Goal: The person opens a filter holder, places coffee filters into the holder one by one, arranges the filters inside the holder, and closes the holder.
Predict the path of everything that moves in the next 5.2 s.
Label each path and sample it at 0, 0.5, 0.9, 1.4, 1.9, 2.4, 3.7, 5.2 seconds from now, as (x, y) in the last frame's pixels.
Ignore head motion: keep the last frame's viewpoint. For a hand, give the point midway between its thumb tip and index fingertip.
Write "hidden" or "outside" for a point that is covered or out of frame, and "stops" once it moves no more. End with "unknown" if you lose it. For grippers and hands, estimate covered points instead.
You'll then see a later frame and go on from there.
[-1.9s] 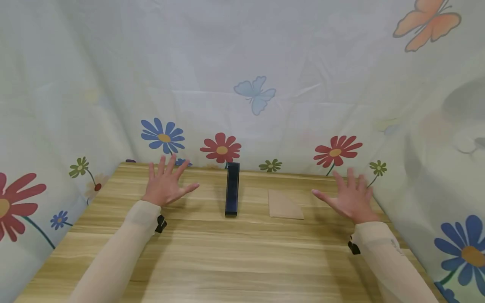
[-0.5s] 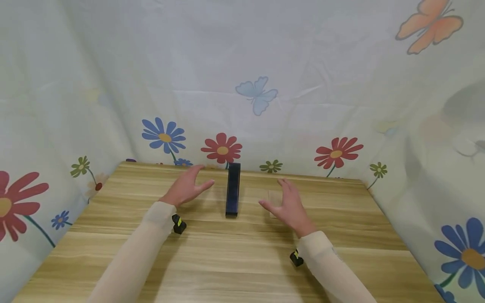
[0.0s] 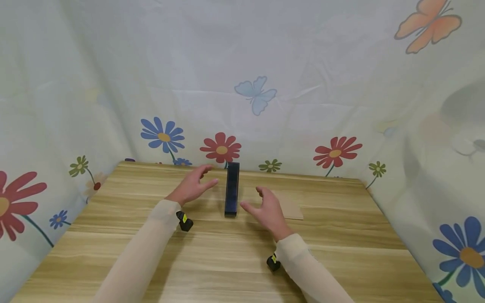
black filter holder with translucent lid: (232, 190) (232, 190) (232, 189) (232, 188) (232, 188) (233, 188) (235, 192) (241, 228)
left hand: (222, 173) (232, 169) (234, 166) (239, 171) (240, 175) (240, 176) (241, 180) (237, 223)
right hand: (252, 193) (240, 193) (238, 191) (233, 190) (232, 191) (232, 193) (239, 203) (247, 235)

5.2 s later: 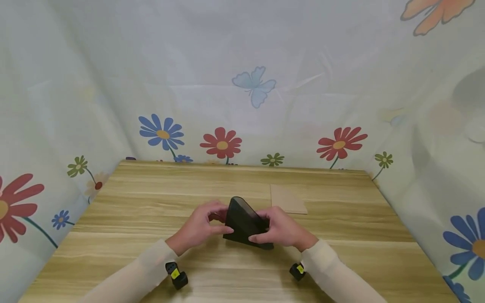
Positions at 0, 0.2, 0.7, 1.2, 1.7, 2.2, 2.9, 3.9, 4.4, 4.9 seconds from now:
black filter holder with translucent lid: (244, 224) (244, 226) (240, 230) (238, 231) (235, 230) (235, 230) (236, 231) (236, 234) (237, 237) (239, 236)
left hand: (240, 219) (241, 223) (238, 229) (236, 230) stops
right hand: (251, 231) (250, 235) (248, 238) (245, 237) (243, 238) (241, 236) (225, 215) (223, 221) (236, 216) (253, 215)

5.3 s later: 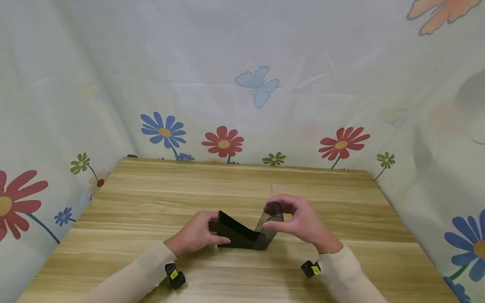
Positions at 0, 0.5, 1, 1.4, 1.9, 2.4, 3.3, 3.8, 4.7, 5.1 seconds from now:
right hand: (268, 214) (284, 216) (293, 220) (294, 221) (297, 213) (297, 186) (291, 188) stops

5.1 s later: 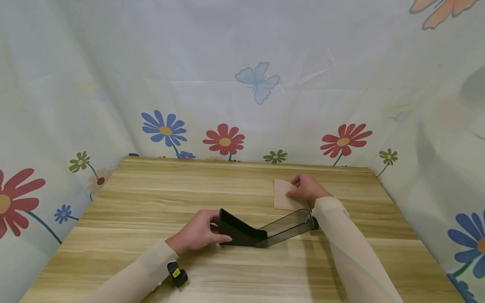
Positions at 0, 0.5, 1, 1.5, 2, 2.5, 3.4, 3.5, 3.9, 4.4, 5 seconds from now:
brown paper coffee filter: (288, 195) (287, 196) (289, 194) (294, 187) (296, 186) (297, 183) (274, 196) (269, 199) (258, 213) (250, 222) (246, 226)
right hand: (291, 188) (291, 188) (292, 186) (298, 181) (300, 178) (302, 175) (279, 189) (274, 192) (262, 206) (254, 215) (249, 223)

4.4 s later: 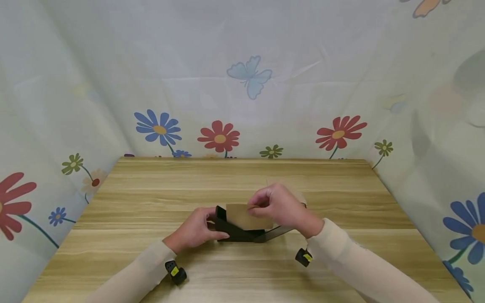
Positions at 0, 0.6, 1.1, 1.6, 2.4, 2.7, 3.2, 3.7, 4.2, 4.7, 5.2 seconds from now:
brown paper coffee filter: (246, 217) (243, 222) (240, 223) (237, 223) (236, 224) (237, 224) (237, 224) (239, 225) stops
right hand: (251, 211) (246, 219) (243, 221) (242, 224) (243, 227) (243, 227) (243, 228) (245, 228) (248, 210) (279, 176) (298, 173)

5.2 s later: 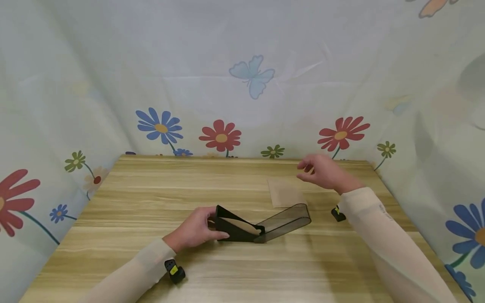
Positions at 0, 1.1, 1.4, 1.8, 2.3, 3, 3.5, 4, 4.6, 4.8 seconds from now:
brown paper coffee filter: (286, 194) (284, 193) (285, 193) (286, 195) (287, 191) (288, 190) (290, 190) (291, 189) (295, 188) (296, 182)
right hand: (299, 174) (285, 187) (284, 186) (287, 187) (289, 185) (293, 185) (297, 180) (293, 180) (296, 178) (302, 176)

